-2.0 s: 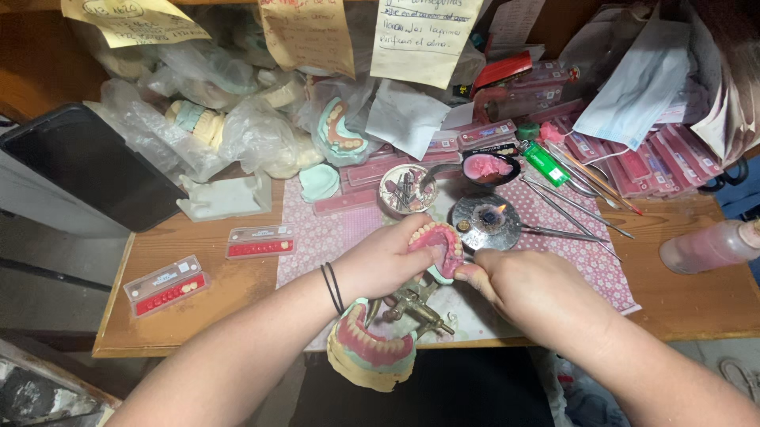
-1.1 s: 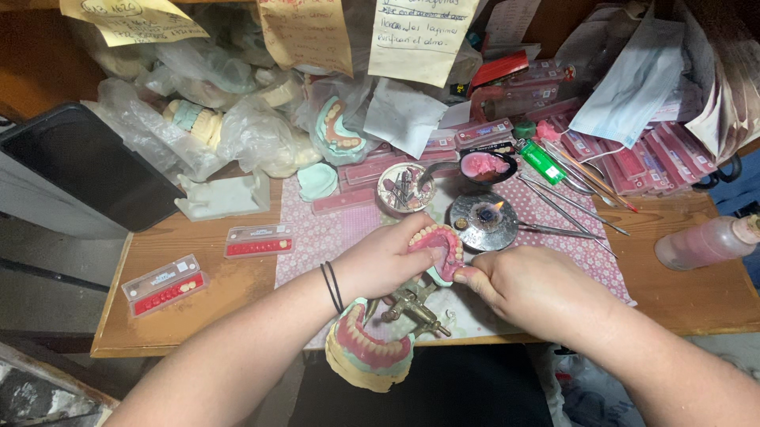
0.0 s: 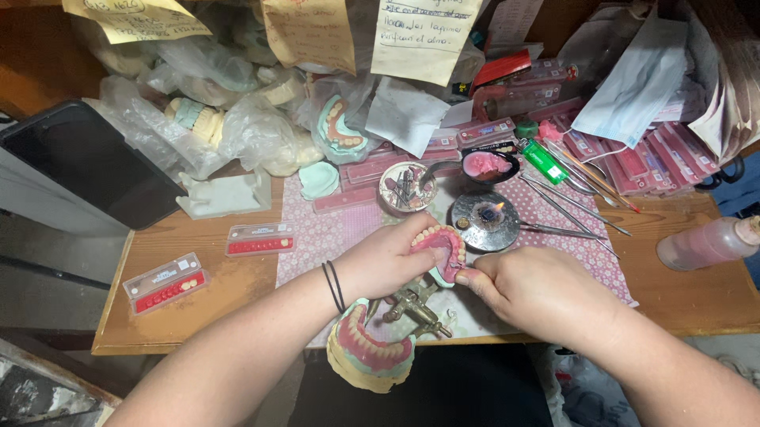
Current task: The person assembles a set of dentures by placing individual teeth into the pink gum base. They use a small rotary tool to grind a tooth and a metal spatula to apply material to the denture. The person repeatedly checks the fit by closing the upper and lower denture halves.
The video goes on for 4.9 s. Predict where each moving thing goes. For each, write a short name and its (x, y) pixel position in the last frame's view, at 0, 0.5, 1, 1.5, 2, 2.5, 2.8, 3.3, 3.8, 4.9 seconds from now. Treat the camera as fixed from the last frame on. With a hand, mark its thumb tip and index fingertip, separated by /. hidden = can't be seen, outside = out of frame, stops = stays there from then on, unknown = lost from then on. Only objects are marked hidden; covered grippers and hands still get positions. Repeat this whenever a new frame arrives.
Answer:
flat-handled metal scalpel: (461, 269) (458, 267) (533, 267) (603, 268) (670, 268) (663, 263) (542, 279) (492, 263) (499, 259) (652, 248)
left hand: (441, 253)/(443, 236) (438, 250)/(438, 231) (436, 252)/(438, 226) (439, 252)/(431, 216) (436, 254)/(436, 234) (437, 254)/(437, 226) (438, 249)/(441, 233) (438, 254)/(442, 236) (439, 255)/(444, 236) (434, 255)/(435, 232)
right hand: (467, 269)/(493, 296) (461, 275)/(495, 293) (576, 237)/(577, 264) (632, 212)/(633, 256) (645, 265)/(670, 274) (639, 261)/(647, 270) (499, 275)/(511, 268) (460, 266)/(482, 272) (464, 264)/(489, 269) (638, 251)/(639, 245)

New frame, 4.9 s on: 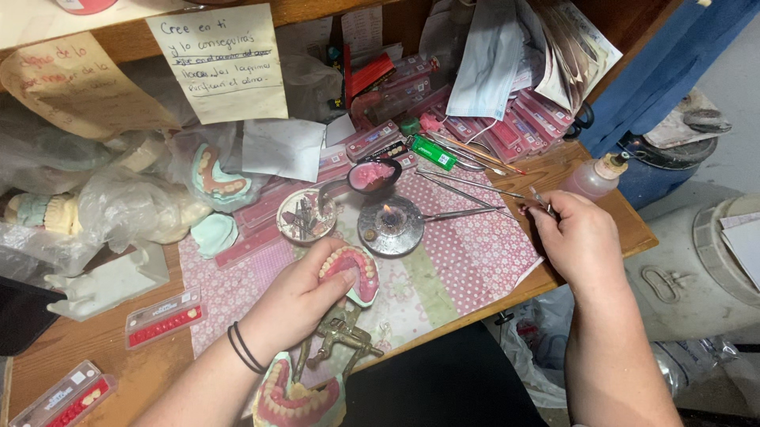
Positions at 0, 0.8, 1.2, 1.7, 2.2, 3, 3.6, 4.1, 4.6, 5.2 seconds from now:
dentures on hinged metal articulator: (332, 336) (334, 331) (267, 295) (210, 274) (188, 265) (304, 288) (298, 289) (301, 307) (323, 325) (330, 327)
flat-handled metal scalpel: (543, 204) (536, 225) (487, 226) (500, 239) stops
left hand: (350, 276)/(349, 250) (348, 272)/(348, 247) (239, 241)/(218, 205) (155, 226)/(120, 196) (100, 222)/(70, 198) (275, 239)/(253, 207) (267, 236)/(253, 204) (246, 279)/(263, 234) (286, 355)/(295, 281) (335, 394)/(306, 288)
right hand: (533, 210)/(533, 204) (522, 226)/(522, 226) (493, 236)/(489, 225) (377, 357)/(354, 330) (290, 404)/(290, 302) (608, 263)/(607, 255) (340, 387)/(346, 285) (347, 385)/(345, 265) (360, 377)/(364, 257) (355, 375)/(377, 287)

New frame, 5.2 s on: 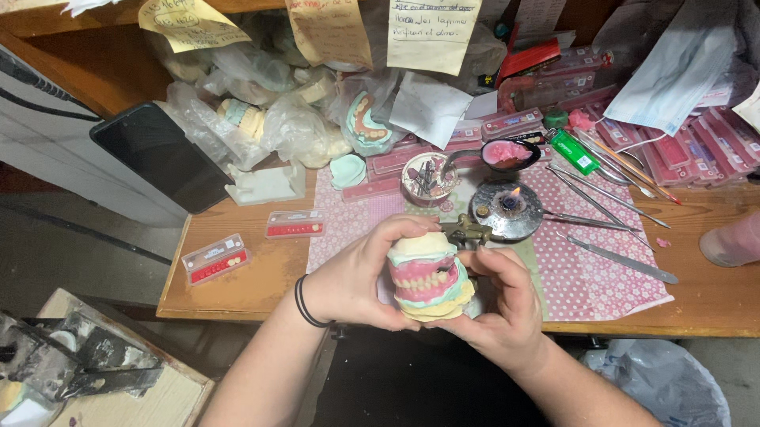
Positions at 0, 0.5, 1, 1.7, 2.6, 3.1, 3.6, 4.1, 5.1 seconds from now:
dentures on hinged metal articulator: (430, 273) (428, 273) (424, 272) (424, 265) (412, 238) stops
left hand: (419, 329)/(424, 230) (418, 327)/(421, 230) (422, 329)/(419, 231) (422, 346)/(436, 238) (416, 175)/(444, 191) (415, 170)/(444, 185) (417, 169)/(443, 183) (415, 171)/(439, 181) (418, 307)/(392, 270)
right hand: (435, 324)/(483, 254) (429, 323)/(477, 268) (432, 324)/(471, 263) (429, 317)/(455, 258) (419, 305)/(438, 241) (440, 272)/(431, 255) (436, 275)/(435, 268) stops

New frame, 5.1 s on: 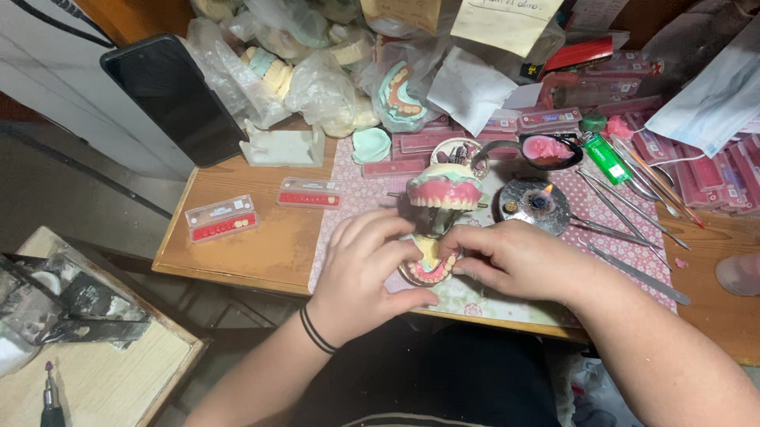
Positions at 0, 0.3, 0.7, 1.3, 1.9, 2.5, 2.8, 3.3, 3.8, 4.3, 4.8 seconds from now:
clear case with red tooth strip: (221, 218) (221, 218) (221, 218) (221, 218) (221, 218) (223, 221) (237, 214) (247, 212) (256, 208) stops
left hand: (440, 298)/(418, 256) (433, 285)/(417, 256) (431, 282)/(416, 257) (432, 283)/(415, 257) (417, 299)/(403, 253) (223, 227)/(221, 213) (240, 225)/(236, 216) (244, 214)/(241, 215) (257, 235)/(253, 226) (268, 233)/(259, 226) (261, 239)/(247, 229)
right hand: (454, 267)/(452, 258) (454, 266)/(452, 260) (452, 267)/(450, 263) (454, 266)/(451, 261) (486, 270)/(480, 240) (270, 301)/(253, 247) (245, 297)/(246, 228) (242, 300)/(251, 225) (263, 271)/(262, 226) (277, 268)/(264, 226) (270, 265)/(268, 221)

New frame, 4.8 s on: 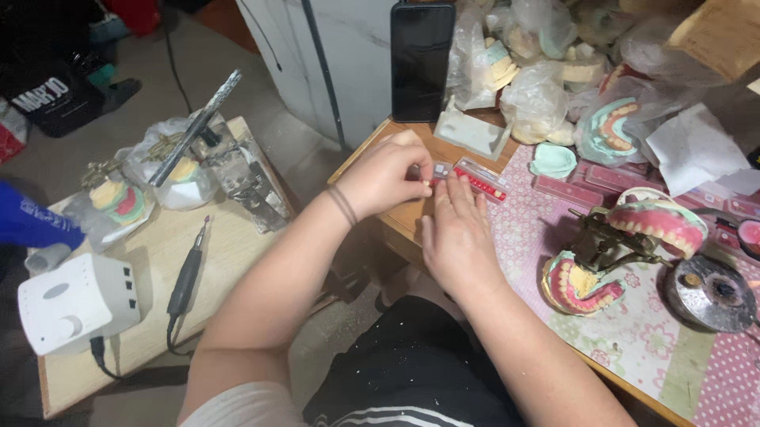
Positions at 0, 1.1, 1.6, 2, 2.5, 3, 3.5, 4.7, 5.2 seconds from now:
small ivory denture tooth: (426, 185) (262, 297) (226, 280) hidden hidden hidden hidden (256, 302) (254, 309)
dark gray rotary tool handpiece: (186, 274) (186, 274) (186, 274) (184, 268) (237, 307) (281, 300) (295, 313) (293, 296) (302, 298)
left hand: (428, 195)/(423, 182) (269, 302)/(254, 294) (241, 281)/(240, 274) (212, 293)/(213, 292) (239, 346)/(234, 342) (120, 342)/(140, 326) (140, 327)/(160, 301) (260, 303)/(253, 296) (259, 310)/(254, 306)
right hand: (424, 221)/(440, 183) (266, 301)/(259, 297) (226, 291)/(211, 291) (255, 302)/(243, 295) (223, 296)/(222, 293) (250, 276)/(251, 289) (265, 297)/(273, 314) (272, 311)/(283, 317) (278, 313)/(305, 312)

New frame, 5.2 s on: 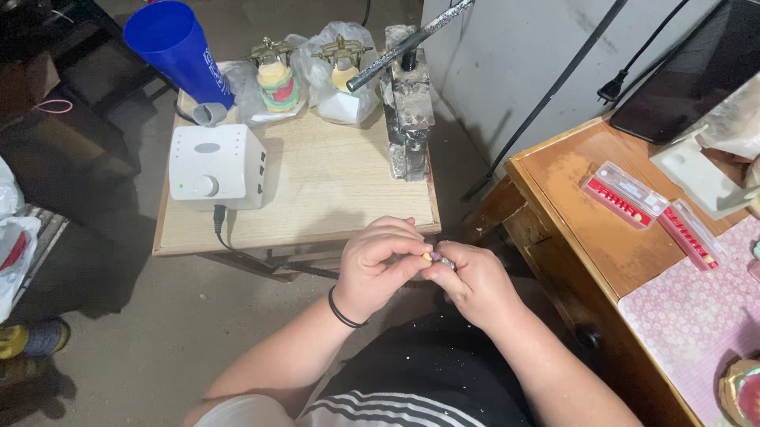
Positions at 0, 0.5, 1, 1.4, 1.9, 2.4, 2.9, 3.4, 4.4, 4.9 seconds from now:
small ivory denture tooth: (426, 255) (428, 253) (433, 252) (434, 250) (436, 253) (438, 252) (439, 252) (440, 252) stops
dark gray rotary tool handpiece: (445, 261) (447, 260) (452, 259) (456, 261) (460, 258) (462, 258) (461, 259) (458, 257) (465, 259) (467, 261)
left hand: (431, 259)/(427, 252) (432, 254)/(427, 247) (435, 253)/(430, 246) (437, 256)/(432, 249) (439, 255)/(436, 249) (439, 255)/(437, 247) (441, 255)/(438, 247) (444, 254)/(440, 246) (441, 252)/(442, 244) (445, 258)/(445, 250)
right hand: (423, 265)/(438, 274) (426, 260)/(440, 274) (431, 258)/(444, 273) (430, 257)/(451, 275) (433, 258)/(454, 269) (434, 256)/(455, 270) (435, 257)/(453, 271) (438, 256)/(449, 278) (438, 254)/(454, 273) (438, 262)/(453, 271)

